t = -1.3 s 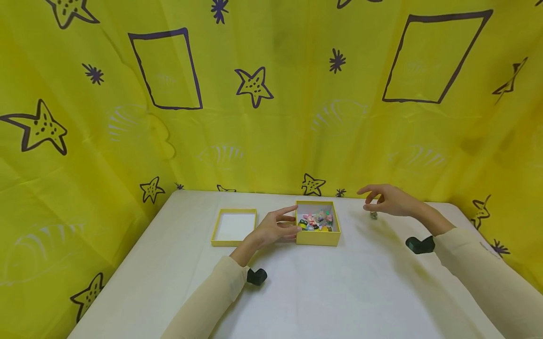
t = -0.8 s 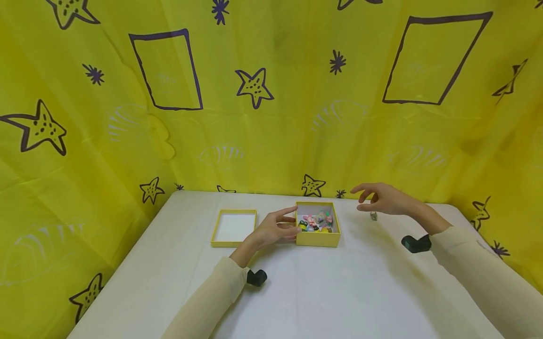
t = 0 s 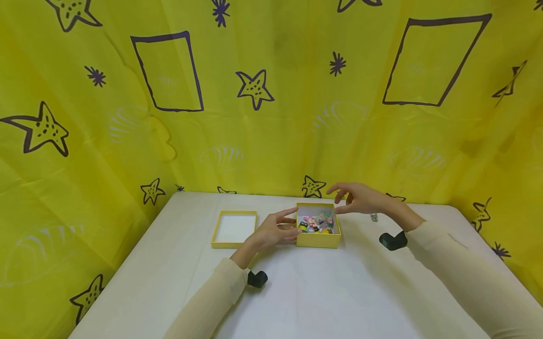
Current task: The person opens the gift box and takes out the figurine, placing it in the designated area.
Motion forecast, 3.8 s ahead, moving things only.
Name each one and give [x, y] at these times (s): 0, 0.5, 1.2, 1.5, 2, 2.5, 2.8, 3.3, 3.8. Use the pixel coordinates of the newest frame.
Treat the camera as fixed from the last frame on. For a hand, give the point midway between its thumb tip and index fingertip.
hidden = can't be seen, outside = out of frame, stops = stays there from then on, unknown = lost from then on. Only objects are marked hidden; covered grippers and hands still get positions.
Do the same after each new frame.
right hand: [335, 204] [325, 208] [314, 220] [312, 225] [314, 230] stops

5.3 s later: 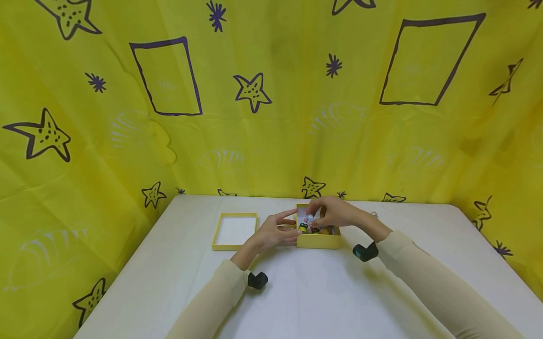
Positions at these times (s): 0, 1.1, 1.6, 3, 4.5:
small light blue figurine: [310, 219] [314, 214] [326, 209] [354, 202] [366, 215]
right hand: [314, 222] [318, 217] [330, 211] [359, 205] [370, 217]

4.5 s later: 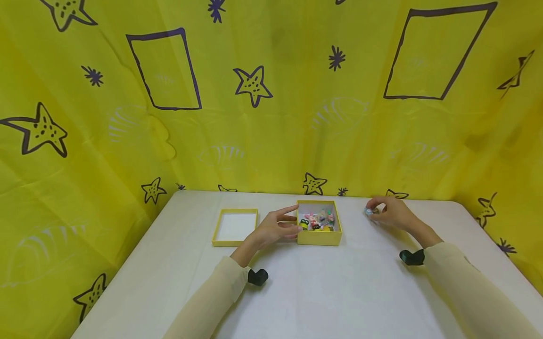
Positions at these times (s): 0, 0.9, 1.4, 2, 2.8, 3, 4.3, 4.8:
right hand: [372, 214] [374, 214] [375, 214] [374, 215] [375, 212] [372, 210] [341, 202] [331, 209]

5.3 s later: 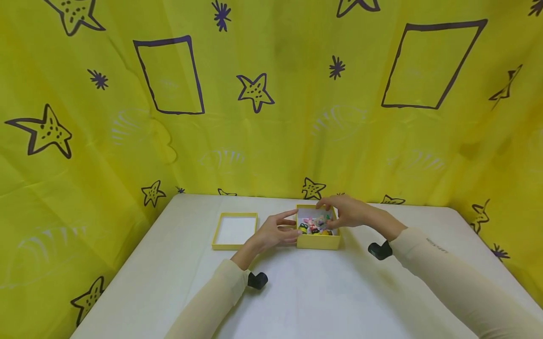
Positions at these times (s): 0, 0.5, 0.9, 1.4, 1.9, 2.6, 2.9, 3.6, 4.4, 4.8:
pink and green figurine: [324, 218] [324, 218] [324, 218] [324, 218] [326, 217] [327, 217] [326, 216] [329, 213] [336, 210] [341, 210]
right hand: [325, 219] [326, 222] [325, 224] [326, 226] [330, 225] [331, 224] [329, 225] [328, 216] [339, 213] [346, 213]

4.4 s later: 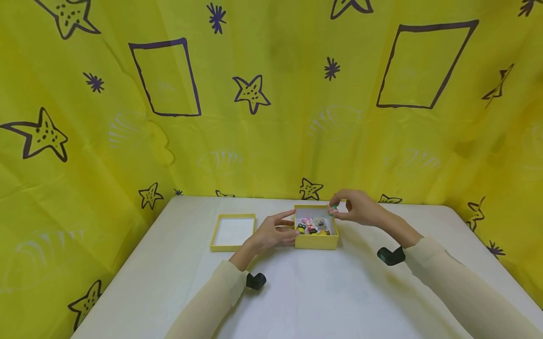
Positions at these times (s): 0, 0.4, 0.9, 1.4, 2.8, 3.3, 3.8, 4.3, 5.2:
pink and green figurine: [333, 210] [338, 210] [346, 213] [356, 219] [362, 225] stops
right hand: [336, 213] [343, 213] [353, 216] [363, 221] [367, 227] [369, 230] stops

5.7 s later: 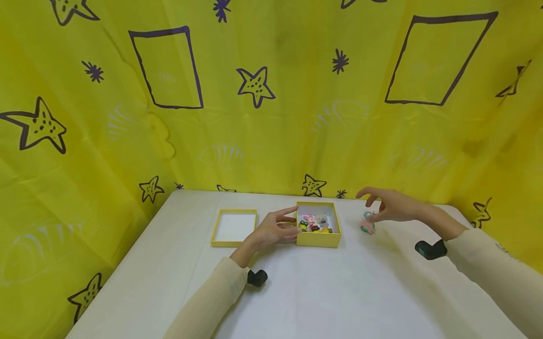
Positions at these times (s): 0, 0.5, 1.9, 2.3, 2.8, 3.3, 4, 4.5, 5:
right hand: [365, 211] [344, 201] [323, 218] stops

